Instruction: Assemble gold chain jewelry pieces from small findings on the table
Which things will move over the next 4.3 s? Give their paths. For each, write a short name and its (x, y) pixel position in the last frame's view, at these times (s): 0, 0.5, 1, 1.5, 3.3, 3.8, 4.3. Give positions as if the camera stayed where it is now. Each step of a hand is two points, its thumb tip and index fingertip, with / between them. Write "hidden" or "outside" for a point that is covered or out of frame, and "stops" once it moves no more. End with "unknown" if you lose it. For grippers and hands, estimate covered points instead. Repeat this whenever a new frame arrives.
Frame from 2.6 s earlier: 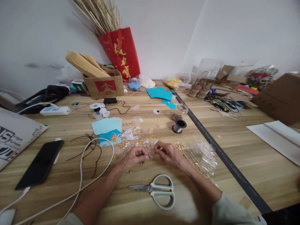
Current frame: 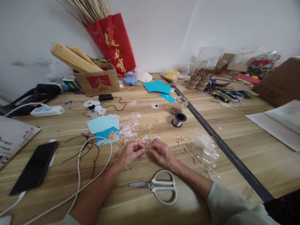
thin strand with small gold findings: (145, 153) (146, 152) (146, 151) (147, 151) (151, 150) (150, 150) (152, 152)
right hand: (150, 149)/(149, 152) (149, 149)/(149, 152) (148, 149)/(147, 149) (148, 149)/(148, 152) (153, 149)/(152, 152) (153, 150)/(151, 152) (154, 147)/(155, 150)

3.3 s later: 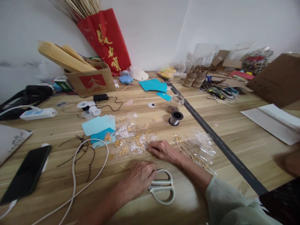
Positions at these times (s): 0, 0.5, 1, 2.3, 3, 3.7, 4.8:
right hand: (150, 149)/(149, 153) (150, 150)/(148, 152) (151, 147)/(152, 150) (150, 147)/(150, 150) (150, 148)/(150, 150) (150, 148)/(150, 150) (147, 148)/(144, 147)

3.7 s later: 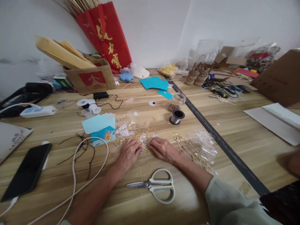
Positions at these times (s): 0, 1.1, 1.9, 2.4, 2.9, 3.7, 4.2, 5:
left hand: (141, 148)/(140, 151) (141, 145)/(141, 148) (144, 148)/(144, 145) (142, 148)/(141, 155) (149, 150)/(150, 153) (148, 148)/(146, 153) (147, 155)/(145, 157) (144, 157)/(144, 157)
right hand: (150, 147)/(150, 149) (148, 147)/(145, 147) (144, 150)/(143, 151) (147, 144)/(147, 147) (146, 145)/(147, 148) (149, 143)/(147, 145) (148, 147)/(146, 150) (148, 149)/(146, 152)

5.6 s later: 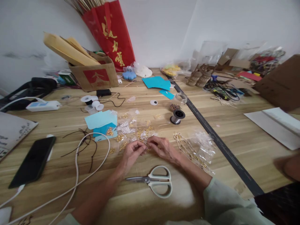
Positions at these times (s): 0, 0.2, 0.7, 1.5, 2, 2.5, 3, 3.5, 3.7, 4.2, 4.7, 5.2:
left hand: (148, 147)/(146, 149) (146, 146)/(145, 147) (144, 145)/(143, 145) (143, 143)/(142, 143) (140, 139)/(139, 139) (139, 139)/(138, 139) (143, 142)/(142, 144) (148, 147)/(147, 148) (147, 145)/(145, 148) (144, 142)/(143, 145) (142, 140)/(141, 142) (141, 139)/(140, 142)
right hand: (149, 145)/(147, 145) (151, 145)/(147, 146) (151, 146)/(148, 149) (150, 146)/(149, 147) (150, 147)/(150, 149) (152, 147)/(150, 149) (151, 143)/(150, 146) (149, 145)/(148, 147) (151, 142)/(148, 140) (142, 151)/(143, 149) (143, 147)/(144, 148) (143, 146)/(146, 147)

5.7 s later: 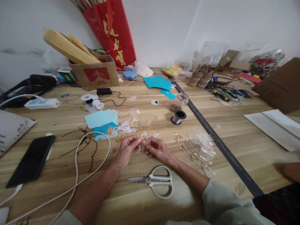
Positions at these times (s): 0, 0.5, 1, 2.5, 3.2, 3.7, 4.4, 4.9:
left hand: (142, 140)/(142, 142) (145, 142)/(144, 146) (149, 146)/(146, 150) (148, 146)/(146, 149) stops
right hand: (145, 146)/(147, 147) (148, 144)/(148, 144) (150, 144)/(145, 143) (149, 146)/(148, 148) (148, 146)/(147, 148) (148, 147)/(148, 149) stops

